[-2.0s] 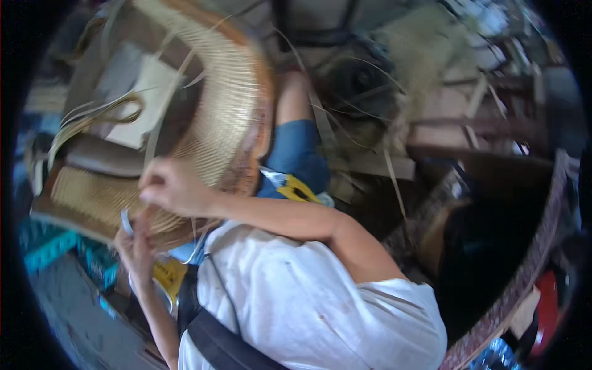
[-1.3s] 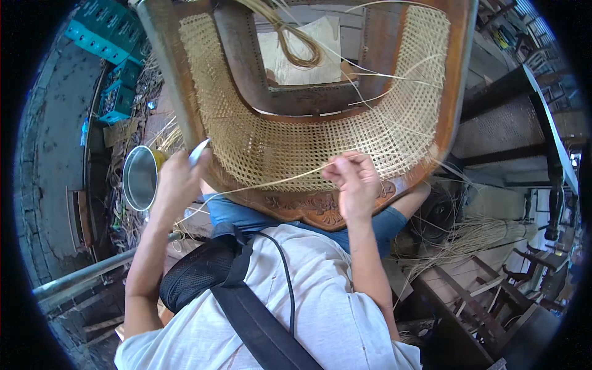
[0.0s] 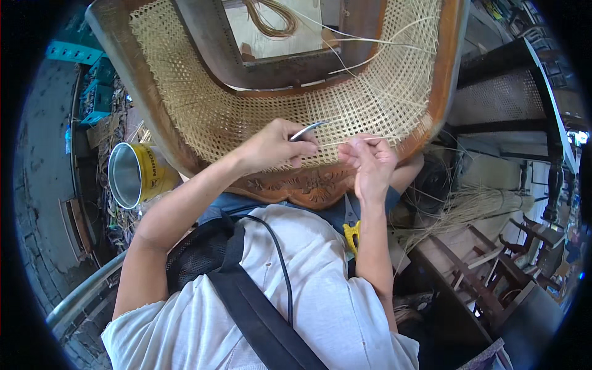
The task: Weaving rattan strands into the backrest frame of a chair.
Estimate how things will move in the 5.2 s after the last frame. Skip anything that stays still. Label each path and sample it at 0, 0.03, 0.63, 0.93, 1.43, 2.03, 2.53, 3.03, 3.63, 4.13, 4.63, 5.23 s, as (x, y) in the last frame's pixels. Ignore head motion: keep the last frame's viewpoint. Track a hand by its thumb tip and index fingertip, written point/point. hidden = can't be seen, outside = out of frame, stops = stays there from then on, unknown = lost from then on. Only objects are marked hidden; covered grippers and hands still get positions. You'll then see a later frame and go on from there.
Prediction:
yellow-handled snips: (352, 230) (352, 230) (352, 230) (362, 225) (435, 221) (395, 231) (402, 221) (358, 235) stops
curved metal weaving tool: (305, 130) (302, 132) (318, 143) (339, 146) (381, 169) (398, 169) (397, 177) (340, 166) (276, 155) (350, 165) (329, 171) (321, 143)
long rattan strand: (329, 145) (330, 145) (322, 164) (338, 168) (402, 193) (405, 189) (397, 191) (353, 180) (351, 168) (360, 185) (252, 183) (240, 178)
left hand: (315, 149)/(313, 151) (313, 151)/(310, 153) (318, 166)/(322, 164) (345, 167)/(346, 167) (381, 193)/(376, 194) (399, 188)/(395, 189) (392, 192)/(388, 190) (347, 184)/(344, 187) (280, 164)/(275, 168) (357, 179)/(353, 181) (326, 179)/(321, 176) (310, 158)/(310, 155)
right hand: (358, 137)/(358, 135) (364, 137)/(364, 135) (369, 218)/(379, 201) (359, 229)/(363, 201) (440, 197)/(438, 201) (381, 237)/(378, 211) (390, 237)/(388, 220) (355, 208)/(358, 198) (462, 180)/(452, 184) (387, 171)/(380, 175) (438, 181)/(447, 176) (345, 124)/(344, 123)

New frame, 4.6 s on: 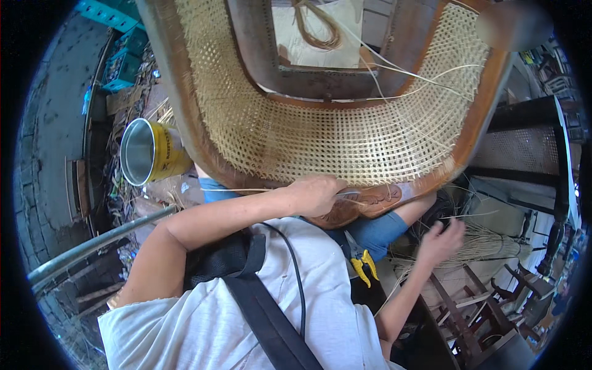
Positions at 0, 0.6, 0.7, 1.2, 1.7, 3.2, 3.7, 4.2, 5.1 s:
curved metal weaving tool: (347, 193) (344, 164) (375, 161) (388, 189) (346, 169) (325, 123) (322, 121) (322, 116) (320, 107)
long rattan strand: (268, 190) (257, 181) (339, 170) (258, 127) outside (303, 84) (315, 87) (318, 88) (307, 88)
left hand: (342, 201)/(338, 196) (330, 177)/(330, 173) (321, 175)/(324, 175) (147, 132)/(148, 129) unknown
right hand: (447, 221)/(455, 218) (371, 151)/(370, 150) (393, 138)/(389, 139) (386, 148)/(386, 153) (376, 126)/(371, 134) (327, 127)/(329, 121) (321, 125)/(325, 122) (323, 121)/(318, 113) (319, 121)/(325, 118)

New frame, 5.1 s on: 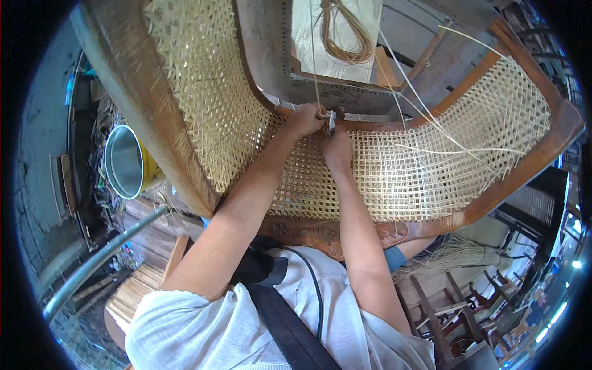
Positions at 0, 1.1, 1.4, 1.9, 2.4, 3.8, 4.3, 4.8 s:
curved metal weaving tool: (331, 123) (336, 145) (340, 144) (335, 128) (384, 146) (341, 131) (387, 144) (345, 157)
long rattan strand: (317, 97) (330, 102) (332, 101) (330, 102) (360, 152) (329, 127) (364, 152) (339, 141)
left hand: (327, 122)/(322, 114) (329, 126)/(326, 122) (330, 131)/(330, 127) (323, 133)/(330, 128) (348, 145)/(349, 144) (333, 136)/(333, 132) (353, 150)/(353, 149) (339, 135)/(335, 132)
right hand: (329, 139)/(335, 135) (335, 147)/(341, 145) (337, 151)/(342, 148) (335, 144)/(337, 136) (371, 161)/(372, 151) (343, 150)/(346, 141) (374, 155)/(378, 144) (353, 164)/(354, 167)

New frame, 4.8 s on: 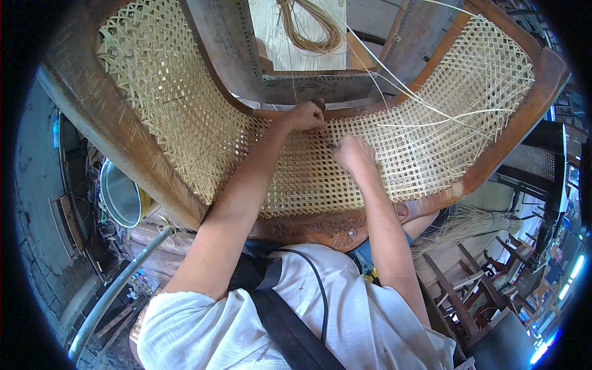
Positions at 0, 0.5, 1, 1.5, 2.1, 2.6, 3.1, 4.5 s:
curved metal weaving tool: (333, 147) (334, 146) (331, 133) (365, 130) (338, 152) (340, 152) (342, 140) (412, 192)
long rattan strand: (325, 132) (325, 133) (322, 129) (353, 146) (331, 139) (331, 139) (330, 137) (364, 165)
left hand: (324, 127)/(319, 125) (323, 129)/(321, 127) (323, 137)/(325, 132) (342, 143)/(343, 143) (329, 133)/(326, 133) (330, 134)/(328, 132) (330, 141)/(329, 137) (309, 118)/(303, 119)
right hand: (342, 153)/(344, 156) (334, 150)/(336, 148) (334, 148)/(338, 141) (361, 145)/(362, 138) (351, 158)/(350, 161) (341, 153)/(340, 152) (342, 153)/(349, 154) (412, 201)/(415, 200)

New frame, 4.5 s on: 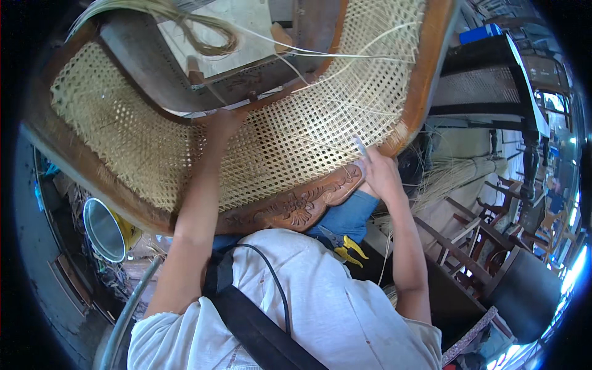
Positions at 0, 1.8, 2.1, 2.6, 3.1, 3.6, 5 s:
curved metal weaving tool: (362, 151) (291, 136) (292, 124) (328, 122) (307, 136) (291, 137) (291, 126)
long rattan strand: (305, 140) (271, 134) (277, 138) (309, 131) (288, 127) (285, 130) (268, 130)
left hand: (245, 113)/(241, 116) (272, 126)/(274, 122) (281, 132)/(280, 128) (289, 130)/(291, 132) (289, 126)/(286, 123) (283, 125)/(282, 122) (272, 137)/(269, 130)
right hand: (363, 160)/(368, 159) (289, 136)/(288, 137) (286, 137)/(295, 131) (323, 136)/(321, 128) (312, 139)/(313, 137) (298, 141)/(302, 144) (289, 138)/(286, 132)

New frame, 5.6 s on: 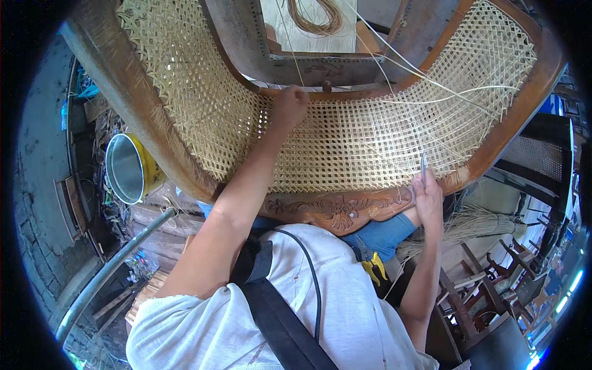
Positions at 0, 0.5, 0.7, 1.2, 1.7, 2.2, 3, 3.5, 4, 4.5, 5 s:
curved metal weaving tool: (424, 170) (421, 170) (417, 178) (430, 175) (378, 156) (361, 146) (365, 144) (379, 140) (373, 155) (366, 151) (374, 142)
long rattan strand: (305, 94) (297, 86) (293, 71) (374, 148) (350, 114) (355, 124) (353, 126) (356, 136) (363, 136) stops
left hand: (316, 98)/(311, 95) (294, 78)/(293, 84) (279, 51)/(282, 55) (354, 93)/(352, 91) (354, 117)/(352, 113) (350, 122)/(350, 115) (349, 123)/(349, 120) (352, 140)/(354, 135) (364, 130)/(362, 132) (362, 128)/(356, 128) (361, 141)/(360, 139)
right hand: (417, 179)/(419, 180) (415, 180)/(417, 182) (413, 180)/(415, 180) (420, 178)/(418, 181) (383, 163)/(382, 162) (364, 152)/(366, 152) (365, 150)/(361, 150) (377, 153)/(380, 146) (378, 159)/(380, 157) (371, 155)/(372, 156) (368, 159)/(377, 158)

